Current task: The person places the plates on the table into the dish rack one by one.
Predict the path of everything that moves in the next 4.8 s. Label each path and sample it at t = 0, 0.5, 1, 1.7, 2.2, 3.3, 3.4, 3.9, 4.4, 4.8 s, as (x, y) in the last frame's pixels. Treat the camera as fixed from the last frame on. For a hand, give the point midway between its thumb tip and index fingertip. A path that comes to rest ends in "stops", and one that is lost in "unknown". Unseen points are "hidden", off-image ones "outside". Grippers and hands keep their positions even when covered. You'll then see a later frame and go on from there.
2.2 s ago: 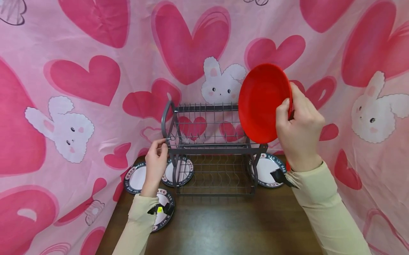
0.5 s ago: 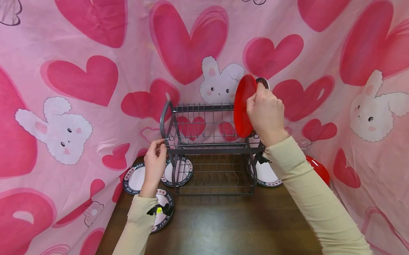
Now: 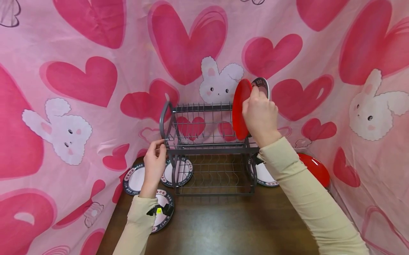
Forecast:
right hand: (252, 94) (250, 92) (249, 92) (248, 93) (254, 90) (255, 90) (255, 89) (262, 92) (272, 106) (279, 121)

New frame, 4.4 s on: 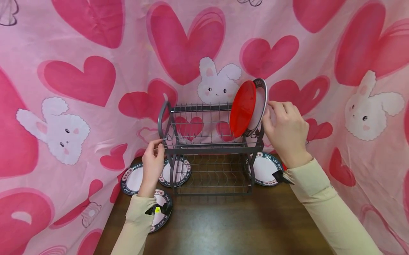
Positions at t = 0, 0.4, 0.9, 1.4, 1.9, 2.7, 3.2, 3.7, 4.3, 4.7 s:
right hand: (270, 106) (276, 120) (281, 135) (288, 146) (292, 156) (296, 165) (295, 169) (292, 173) (289, 175) (288, 176)

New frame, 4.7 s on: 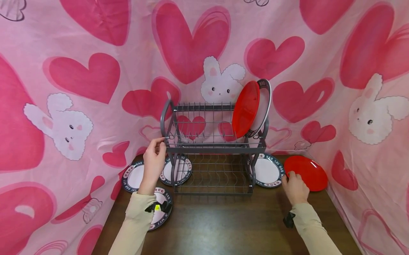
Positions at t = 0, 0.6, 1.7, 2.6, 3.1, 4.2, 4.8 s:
right hand: (289, 178) (286, 180) (283, 185) (283, 185) (281, 185) (286, 174) (288, 171)

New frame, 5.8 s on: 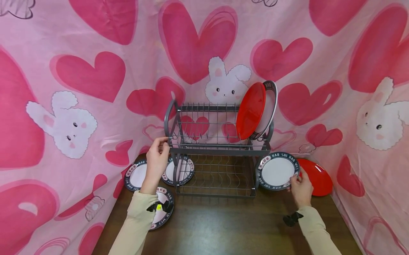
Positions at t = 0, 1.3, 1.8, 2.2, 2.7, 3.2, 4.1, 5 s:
white plate with teal lettered rim: (278, 171) (289, 169) (293, 169) (297, 168) (300, 167) (303, 167) (310, 168) (314, 168)
right hand: (299, 172) (315, 175) (320, 177) (326, 177) (331, 176) (334, 178) (346, 178) (356, 179)

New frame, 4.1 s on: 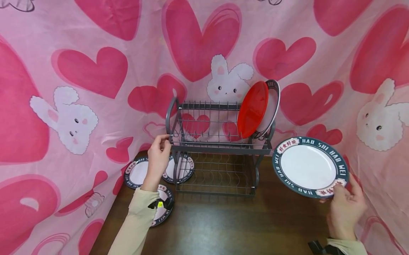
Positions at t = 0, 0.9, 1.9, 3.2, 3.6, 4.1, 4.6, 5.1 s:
white plate with teal lettered rim: (311, 167) (315, 168) hidden (326, 158) (320, 152) (304, 143) (285, 130) (275, 118)
right hand: (347, 178) (357, 178) unknown

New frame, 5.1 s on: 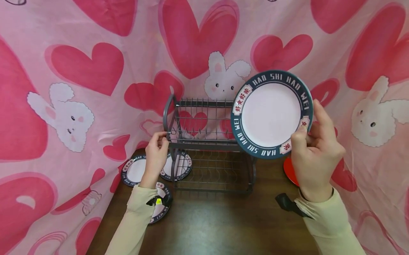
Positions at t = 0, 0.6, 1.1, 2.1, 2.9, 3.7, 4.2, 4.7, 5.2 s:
white plate with teal lettered rim: (272, 115) (261, 104) (251, 97) (241, 101) (237, 106) stops
right hand: (310, 112) (288, 96) (270, 86) (252, 87) (249, 90) stops

